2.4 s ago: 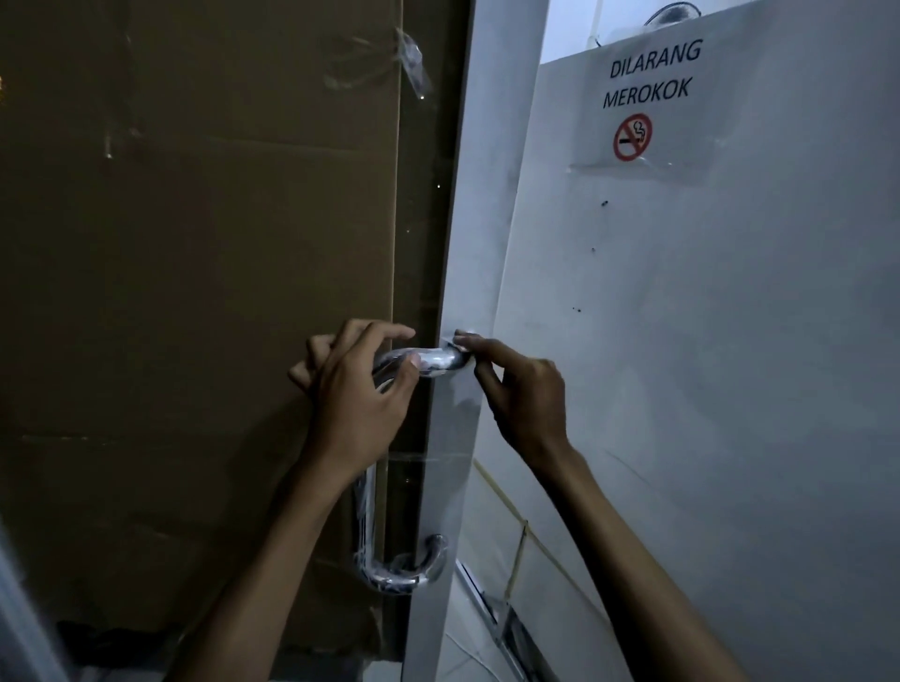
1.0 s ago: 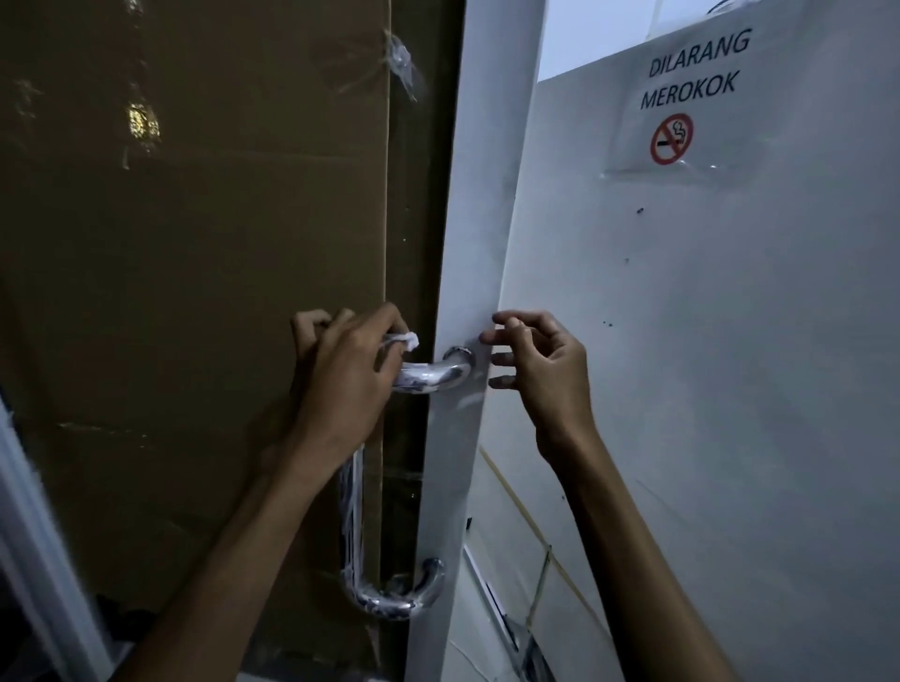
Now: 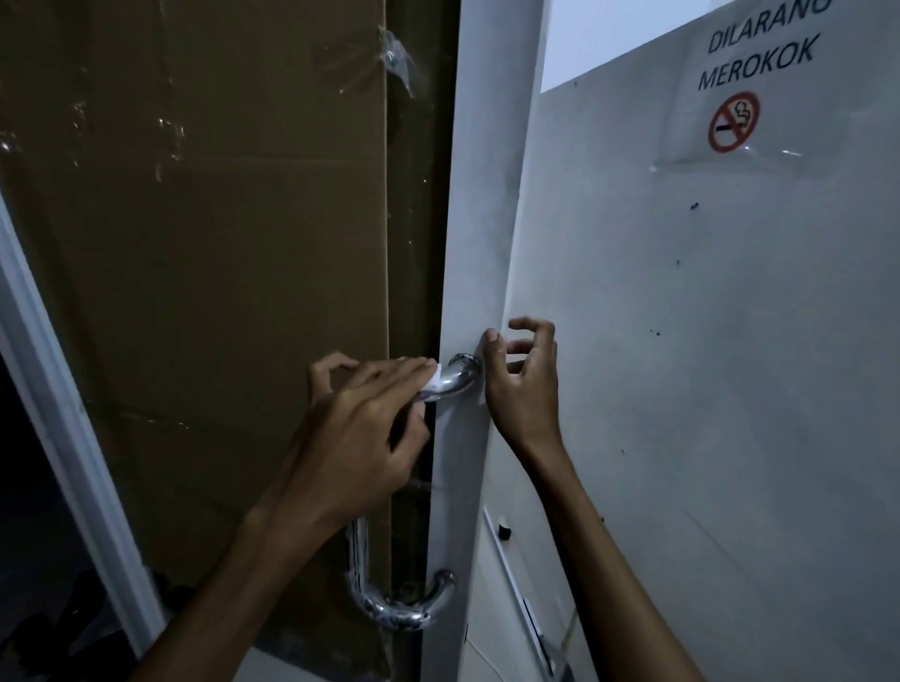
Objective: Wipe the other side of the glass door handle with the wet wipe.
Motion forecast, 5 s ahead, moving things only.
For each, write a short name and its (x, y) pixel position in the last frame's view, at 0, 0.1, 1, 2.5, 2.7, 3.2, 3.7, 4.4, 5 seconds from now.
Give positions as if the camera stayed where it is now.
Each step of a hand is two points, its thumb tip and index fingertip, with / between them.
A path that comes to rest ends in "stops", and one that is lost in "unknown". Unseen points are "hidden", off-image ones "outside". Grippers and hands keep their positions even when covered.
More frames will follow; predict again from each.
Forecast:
small white wet wipe: (432, 377) (421, 371) (475, 378) (399, 370) (408, 374) (426, 376) (430, 370) (462, 366) (438, 379)
left hand: (415, 407)/(428, 366) (412, 404)/(424, 363) (467, 394)/(465, 379) (390, 408)/(401, 362) (396, 431)/(403, 362) (413, 462)/(409, 367) (426, 456)/(415, 366) (442, 434)/(450, 351) (418, 457)/(421, 372)
right hand: (492, 327)/(510, 322) (492, 328)/(507, 324) (493, 339)/(494, 341) (485, 336)/(490, 343) (482, 334)/(488, 345) (495, 324)/(495, 340) (495, 323)/(497, 340) (486, 325)/(487, 339) (486, 331)/(490, 338)

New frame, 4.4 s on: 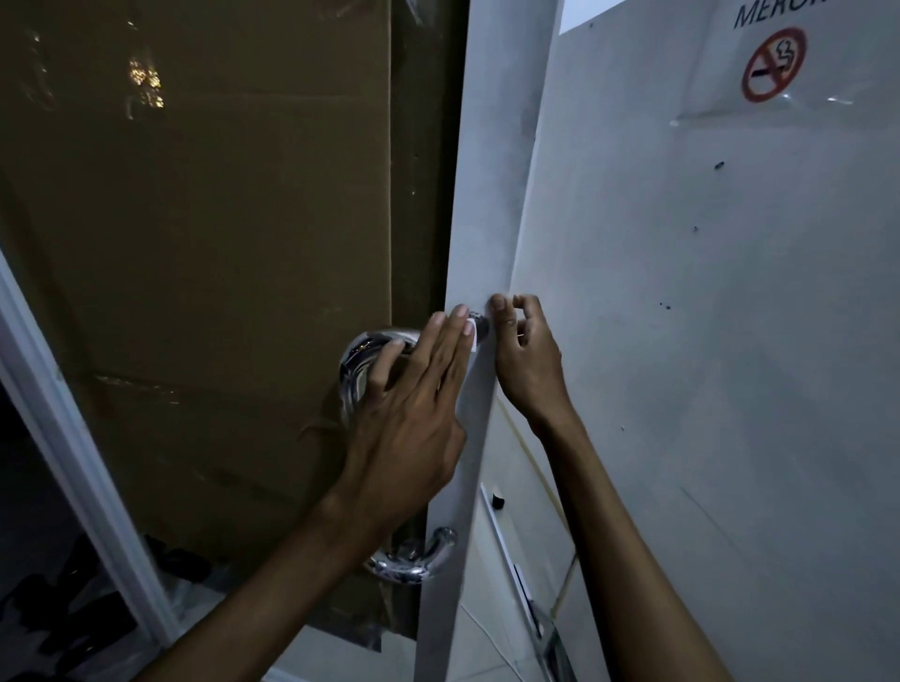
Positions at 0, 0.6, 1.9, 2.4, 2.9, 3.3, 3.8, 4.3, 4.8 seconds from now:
small white wet wipe: (468, 333) (442, 346) (423, 340) (427, 336) (398, 339) (448, 333) (436, 344) (438, 341) (439, 337)
left hand: (445, 404)/(456, 316) (420, 427)/(425, 338) (404, 344)/(397, 325) (397, 344)/(394, 322) (398, 346)/(379, 300) (397, 349)/(388, 317) (401, 350)/(390, 323) (400, 345)/(384, 321) (404, 346)/(394, 316)
right hand: (494, 289)/(493, 305) (494, 296)/(496, 305) (436, 375)/(439, 330) (436, 357)/(434, 314) (418, 371)/(406, 321) (462, 340)/(451, 310) (445, 371)/(448, 322) (463, 370)/(452, 324) (466, 350)/(444, 312)

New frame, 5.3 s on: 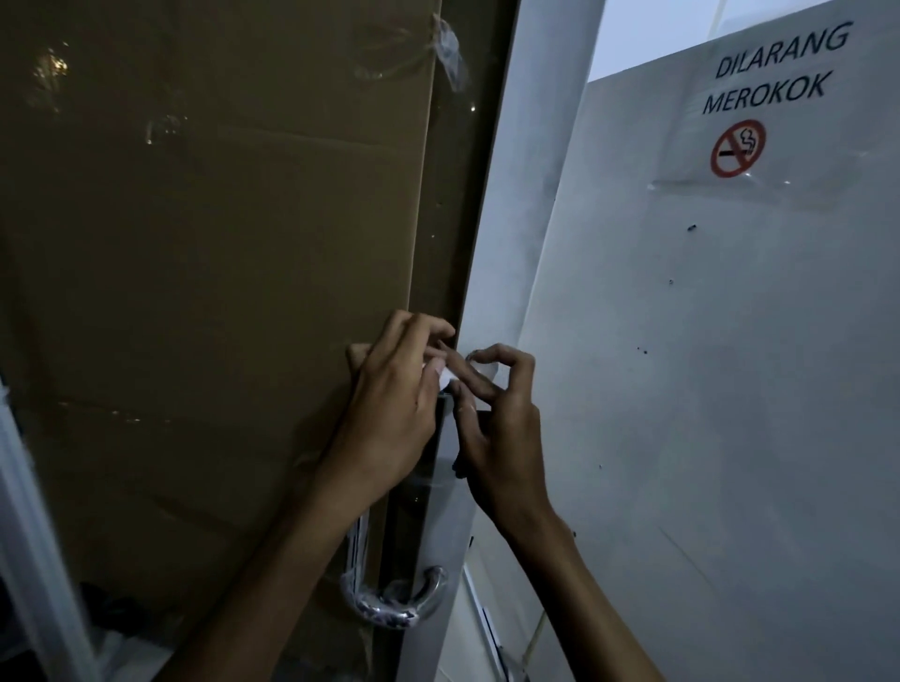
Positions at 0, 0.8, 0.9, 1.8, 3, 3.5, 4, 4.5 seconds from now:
small white wet wipe: (444, 375) (406, 372) (405, 372) (398, 374) (395, 371) (378, 379) (375, 386) (374, 392)
left hand: (433, 359)/(453, 343) (397, 404)/(404, 352) (406, 416)/(405, 359) (389, 437)/(396, 360) (373, 406)/(392, 346) (372, 443)/(369, 364) (377, 447)/(362, 372) (381, 449)/(358, 373)
right hand: (460, 387)/(478, 360) (504, 356)/(520, 343) (503, 356)/(519, 343) (504, 360)/(513, 345) (506, 358)/(514, 344) (506, 354)/(516, 342) (502, 346)/(506, 347) (500, 347)/(505, 349)

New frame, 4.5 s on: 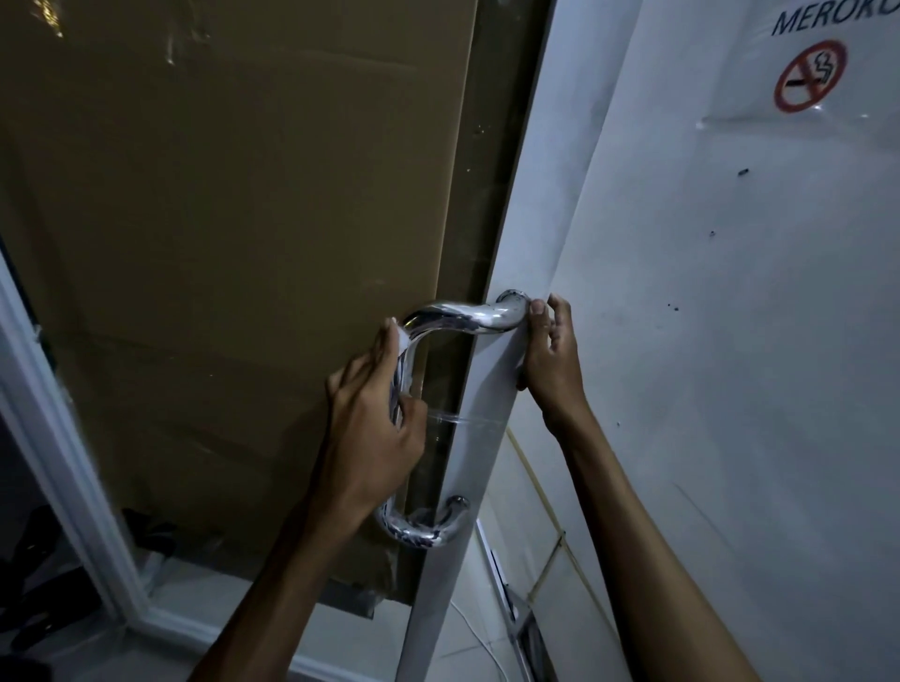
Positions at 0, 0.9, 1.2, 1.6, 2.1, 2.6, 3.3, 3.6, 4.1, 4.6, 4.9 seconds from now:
small white wet wipe: (401, 336) (401, 343) (399, 355) (406, 344) (454, 309) (521, 302) (513, 300) (512, 301) (531, 306) (521, 326) (530, 327)
left hand: (407, 394)/(385, 316) (440, 421)/(386, 329) (437, 436)/(386, 349) (431, 434)/(401, 343) (440, 383)/(450, 295) (491, 352)/(520, 302) (501, 314)/(489, 278) (503, 310)/(483, 303) (504, 310)/(487, 301) (491, 309)/(486, 300) (442, 311)/(447, 301)
right hand: (533, 293)/(535, 298) (534, 292)/(534, 296) (535, 292)/(533, 297) (535, 293)/(533, 298) (535, 291)/(531, 299) (535, 307)/(546, 297) (521, 331)/(523, 282) (527, 335)/(518, 278) (543, 326)/(544, 295) (519, 333)/(515, 317) (524, 328)/(512, 325)

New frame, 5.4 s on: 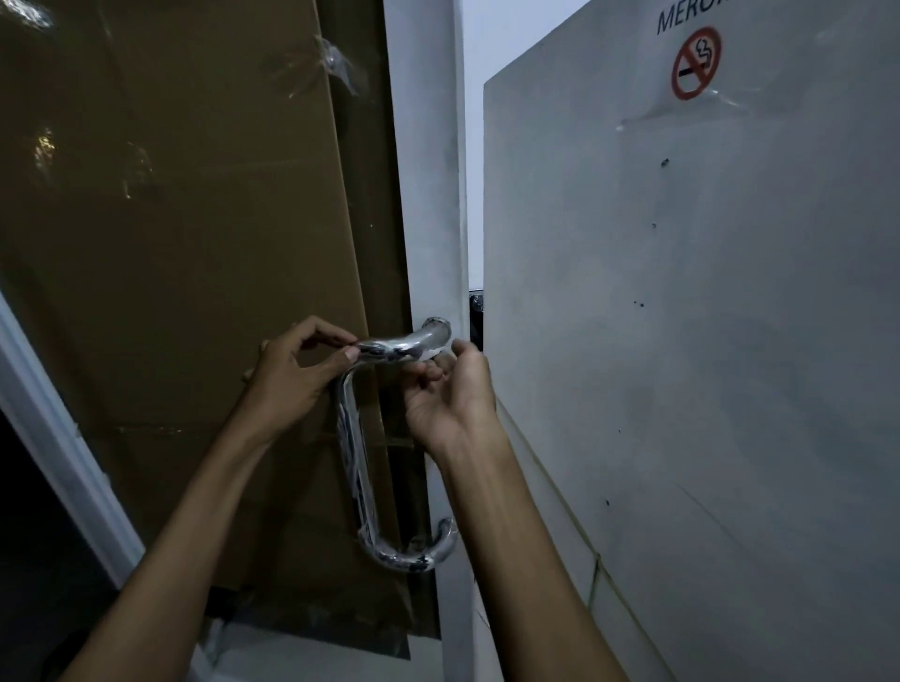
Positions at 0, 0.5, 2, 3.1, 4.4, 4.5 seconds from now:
small white wet wipe: (437, 356) (415, 360) (353, 360) (324, 380) (331, 426) (346, 415)
left hand: (356, 352)/(355, 346) (354, 344)/(351, 335) (336, 362)/(351, 348) (337, 367)/(350, 343) (329, 376)/(336, 354) (334, 371)/(343, 349)
right hand: (440, 341)/(411, 339) (410, 348)/(388, 343) (349, 329)/(324, 337) (304, 363)/(357, 343) (291, 454)/(341, 409) (310, 437)/(359, 399)

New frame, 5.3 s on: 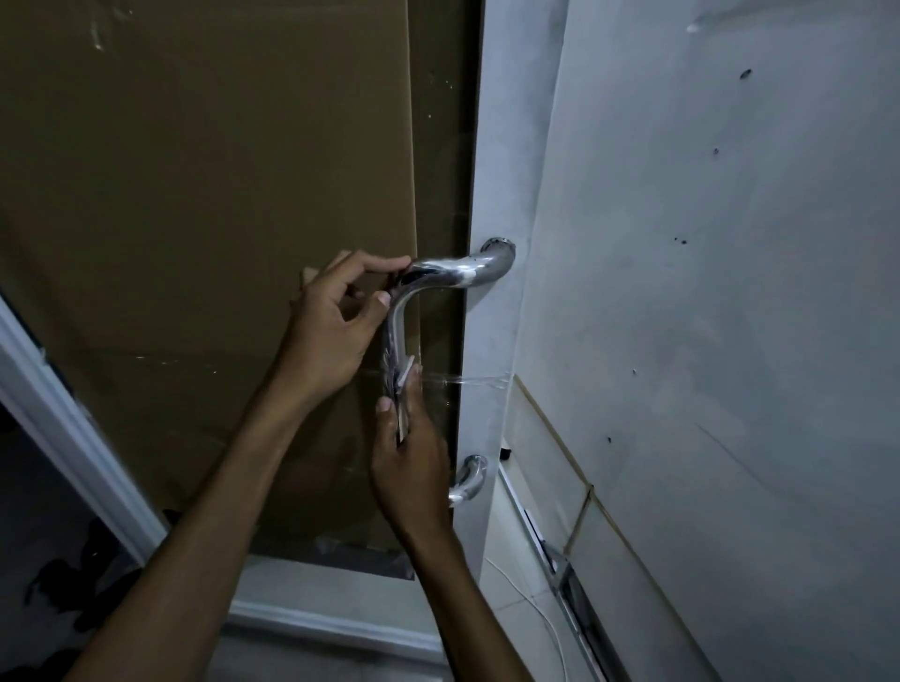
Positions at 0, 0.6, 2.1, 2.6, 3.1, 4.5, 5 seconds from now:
small white wet wipe: (406, 373) (391, 395) (409, 406) (408, 417) (407, 429) (400, 388) (403, 451)
left hand: (386, 296)/(411, 267) (359, 356)/(383, 349) (361, 434)/(398, 410) unknown
right hand: (380, 401)/(414, 356) (364, 427)/(401, 382) (489, 430)/(479, 426) (484, 449)/(469, 451) (460, 452)/(444, 450) (375, 422)/(414, 380) (371, 475)/(412, 430)

